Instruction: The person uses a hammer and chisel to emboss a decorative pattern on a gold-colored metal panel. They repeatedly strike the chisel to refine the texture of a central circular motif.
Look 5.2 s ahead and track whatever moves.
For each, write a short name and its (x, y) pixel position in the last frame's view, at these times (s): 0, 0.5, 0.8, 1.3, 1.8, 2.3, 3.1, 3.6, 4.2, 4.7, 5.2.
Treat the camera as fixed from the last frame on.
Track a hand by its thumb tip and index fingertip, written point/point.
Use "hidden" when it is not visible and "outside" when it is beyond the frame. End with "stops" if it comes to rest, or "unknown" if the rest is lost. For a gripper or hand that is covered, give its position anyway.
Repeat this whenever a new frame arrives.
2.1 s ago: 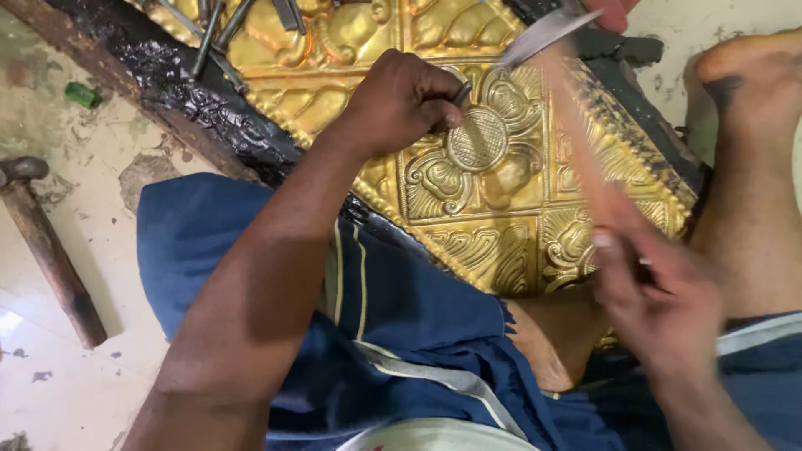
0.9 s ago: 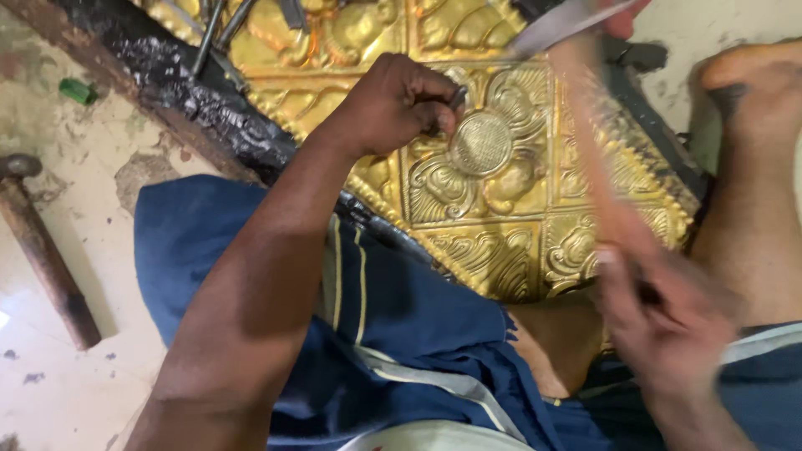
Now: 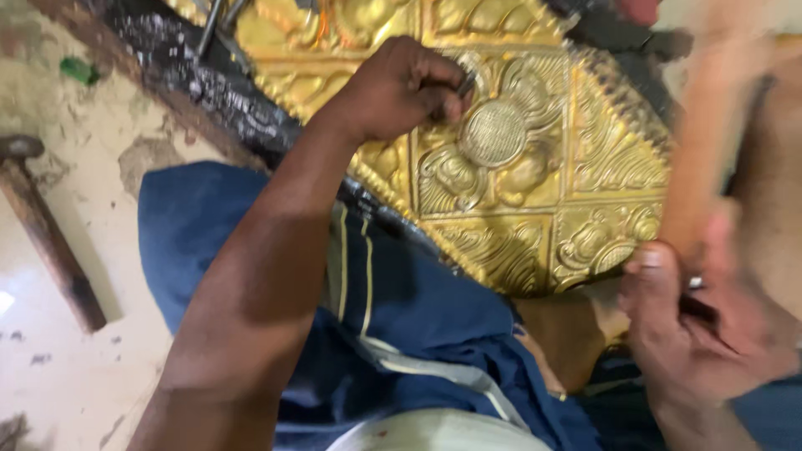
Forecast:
wooden-handled hammer with blue stripe: (699, 144) (602, 137) (648, 138) (581, 147) (750, 227) (533, 235) (497, 232) (502, 236) (511, 228) (520, 250) (519, 242)
dark steel chisel: (464, 89) (457, 84) (457, 85) (422, 58) outside outside (311, 62) hidden hidden hidden hidden
left hand: (453, 108)/(451, 112) (452, 94)/(453, 102) (442, 96)/(453, 102) (442, 60)/(449, 61) outside outside (334, 63)/(321, 58) outside outside outside (338, 27)/(322, 8)
right hand: (630, 248)/(657, 208) (616, 258)/(654, 224) (615, 247)/(650, 205) (599, 251)/(631, 215) (647, 205)/(660, 194) (549, 295)/(535, 267) (520, 280)/(509, 244) (526, 270)/(509, 244) (533, 262)/(517, 232) (538, 273)/(521, 234) (541, 269)/(523, 230)

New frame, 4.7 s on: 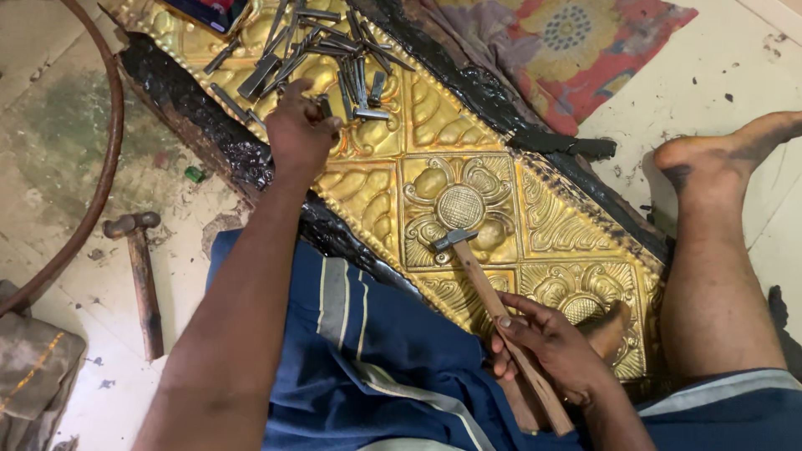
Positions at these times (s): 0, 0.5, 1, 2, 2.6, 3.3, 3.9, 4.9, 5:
wooden-handled hammer with blue stripe: (494, 307) (491, 299) (483, 300) (479, 307) (479, 312) (478, 314) (481, 311) (493, 316) (491, 311)
short steel chisel: hidden (356, 158) (356, 136) (362, 138) (417, 127) (379, 138) hidden hidden hidden
round-topped steel chisel: hidden hidden hidden hidden hidden hidden hidden (366, 150) (395, 174)
left hand: (337, 119)/(318, 94) (358, 151)/(350, 142) (365, 139)/(363, 127) (369, 142)/(368, 128) (420, 130)/(419, 120) (375, 130)/(378, 132) (334, 87)/(336, 84) (375, 156)/(362, 132) (406, 174)/(402, 155)
right hand: (504, 322)/(499, 298) (505, 319)/(498, 293) (497, 322)/(490, 303) (479, 308)/(473, 288) (484, 305)/(474, 287) (481, 305)/(469, 288) (486, 306)/(475, 290) (487, 328)/(483, 303) (481, 334)/(478, 315)

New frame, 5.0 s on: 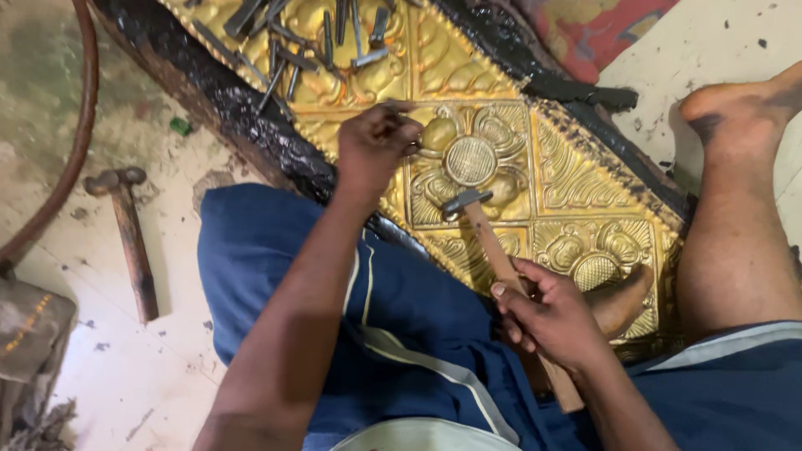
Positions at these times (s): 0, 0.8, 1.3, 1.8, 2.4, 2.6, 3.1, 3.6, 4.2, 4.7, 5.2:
wooden-handled hammer with blue stripe: (503, 268) (549, 183) (527, 190) (522, 185) (539, 188) (528, 186) (535, 191) (536, 194) (510, 181) (513, 175) (508, 184)
round-topped steel chisel: (401, 124) (437, 142) (446, 148) (448, 149) (440, 147) (441, 149) (438, 149) (436, 148) (433, 148) (412, 132) (409, 143)
left hand: (413, 124)/(409, 103) (431, 146)/(434, 141) (428, 152)/(444, 144) (428, 154)/(443, 143) (426, 153)/(441, 143) (427, 155)/(442, 141) (421, 159)/(441, 139) (414, 159)/(437, 141) (411, 158)/(435, 141) (406, 137)/(417, 128) (407, 146)/(414, 140)
right hand: (493, 291)/(488, 272) (556, 207)/(563, 175) (541, 215)/(543, 187) (546, 220)/(536, 194) (555, 215)/(553, 186) (554, 220)/(548, 187) (557, 220)/(552, 190) (544, 216)/(550, 188) (543, 221)/(534, 185) (544, 220)/(539, 186) (529, 217)/(526, 188)

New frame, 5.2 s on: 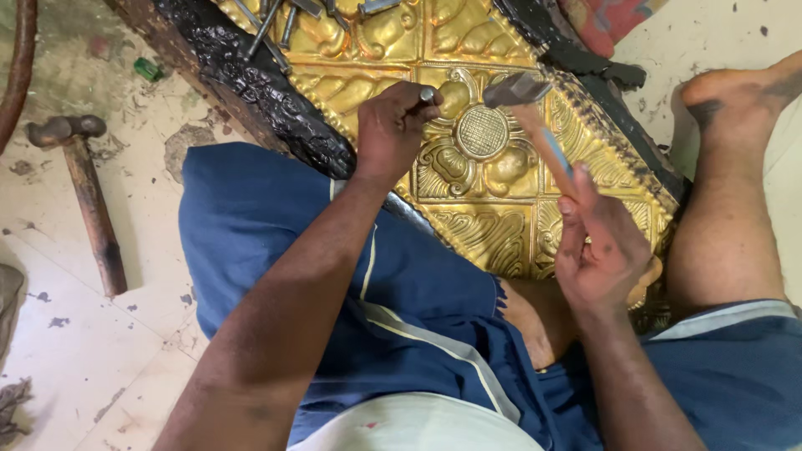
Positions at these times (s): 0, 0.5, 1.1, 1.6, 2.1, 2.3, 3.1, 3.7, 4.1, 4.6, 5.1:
wooden-handled hammer with blue stripe: (554, 155) (545, 150) (537, 150) (522, 143) (509, 146) (515, 146) (511, 151) (509, 144) (522, 148) (565, 138) (521, 124)
round-topped steel chisel: (425, 99) (427, 98) (439, 102) (437, 101) (429, 107) (430, 106) (422, 104) (423, 99) (425, 100) (392, 72) (422, 93)
left hand: (421, 102)/(433, 96) (417, 109)/(437, 94) (423, 116)/(443, 101) (424, 117)/(440, 103) (423, 113)/(438, 101) (424, 113)/(436, 103) (419, 105)/(436, 93) (417, 108)/(430, 97) (421, 105)/(434, 92) (410, 89)/(418, 83) (413, 107)/(434, 95)
right hand: (569, 192)/(580, 162) (559, 193)/(567, 159) (561, 196)/(557, 158) (552, 197)/(543, 157) (541, 201)/(528, 158) (544, 194)/(532, 158) (538, 188)/(540, 150) (529, 200)/(523, 158) (540, 192)/(544, 154) (560, 181)/(588, 135) (539, 185)/(545, 140)

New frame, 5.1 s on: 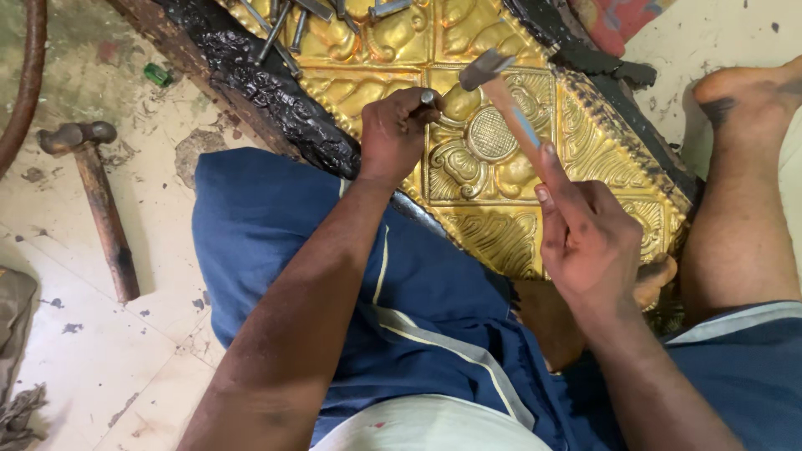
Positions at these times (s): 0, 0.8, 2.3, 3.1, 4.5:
wooden-handled hammer with blue stripe: (524, 132) (491, 141) (502, 143) (534, 106) (472, 100)
round-topped steel chisel: (425, 100) (422, 105) (417, 104) (419, 78) (424, 82)
left hand: (416, 114)/(437, 102) (434, 107)/(432, 96) (431, 104)/(429, 94) (421, 92)/(432, 82) (424, 87)/(431, 82)
right hand: (542, 191)/(547, 147) (522, 200)/(514, 154) (529, 192)/(527, 151) (531, 184)/(559, 120) (503, 168)/(483, 107)

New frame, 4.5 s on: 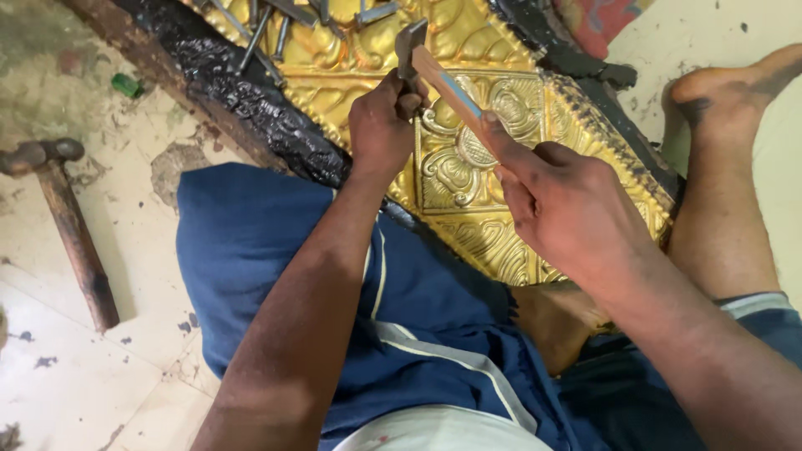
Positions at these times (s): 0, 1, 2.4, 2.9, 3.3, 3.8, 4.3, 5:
wooden-handled hammer with blue stripe: (467, 110) (566, 105) (497, 95) (499, 95) (548, 71) (540, 68) (528, 65) (559, 199)
round-topped steel chisel: (410, 85) (368, 63) (419, 75) (418, 76) (415, 70) (406, 70) (409, 70) (346, 46)
left hand: (410, 90)/(418, 85) (392, 76)/(391, 71) (416, 86)/(429, 84) (416, 87)/(423, 85) (409, 93)/(419, 88) (407, 90)/(415, 87) (407, 92)/(414, 87) (364, 46)/(357, 35)
right hand: (501, 178)/(481, 118) (540, 186)/(588, 116) (522, 179)/(524, 124) (520, 179)/(522, 110) (553, 141)/(575, 76) (548, 138)/(569, 77) (540, 138)/(554, 76) (563, 253)/(569, 209)

